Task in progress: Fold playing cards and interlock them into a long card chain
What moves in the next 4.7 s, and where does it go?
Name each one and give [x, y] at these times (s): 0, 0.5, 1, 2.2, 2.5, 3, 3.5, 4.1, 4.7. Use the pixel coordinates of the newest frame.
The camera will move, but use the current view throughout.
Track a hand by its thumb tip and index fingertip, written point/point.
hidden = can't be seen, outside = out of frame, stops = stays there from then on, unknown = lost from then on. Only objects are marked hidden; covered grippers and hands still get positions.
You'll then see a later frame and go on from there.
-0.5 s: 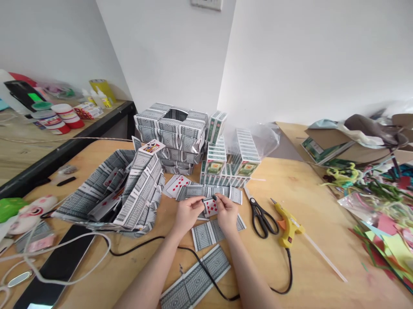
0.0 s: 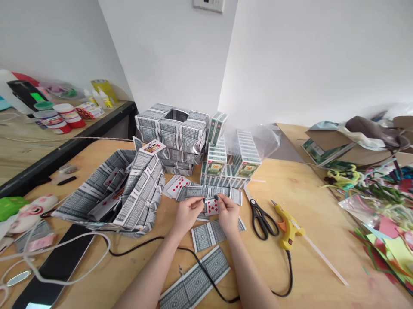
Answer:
folded red diamonds playing card: [211, 206] [211, 206] [211, 207] [213, 207] [207, 208] [201, 210] stops
left hand: [204, 204]/[206, 200] [204, 203]/[207, 198] [204, 204]/[207, 199] [203, 204]/[208, 203] [202, 200]/[203, 202] [197, 197]/[197, 202] [195, 196]/[195, 202] [200, 200]/[202, 202] [197, 199]/[198, 203]
right hand: [219, 200]/[215, 196] [219, 199]/[216, 196] [218, 199]/[214, 196] [220, 199]/[216, 197] [214, 199]/[211, 199] [207, 204]/[204, 203] [204, 205]/[202, 201] [206, 204]/[204, 207] [209, 207]/[203, 202]

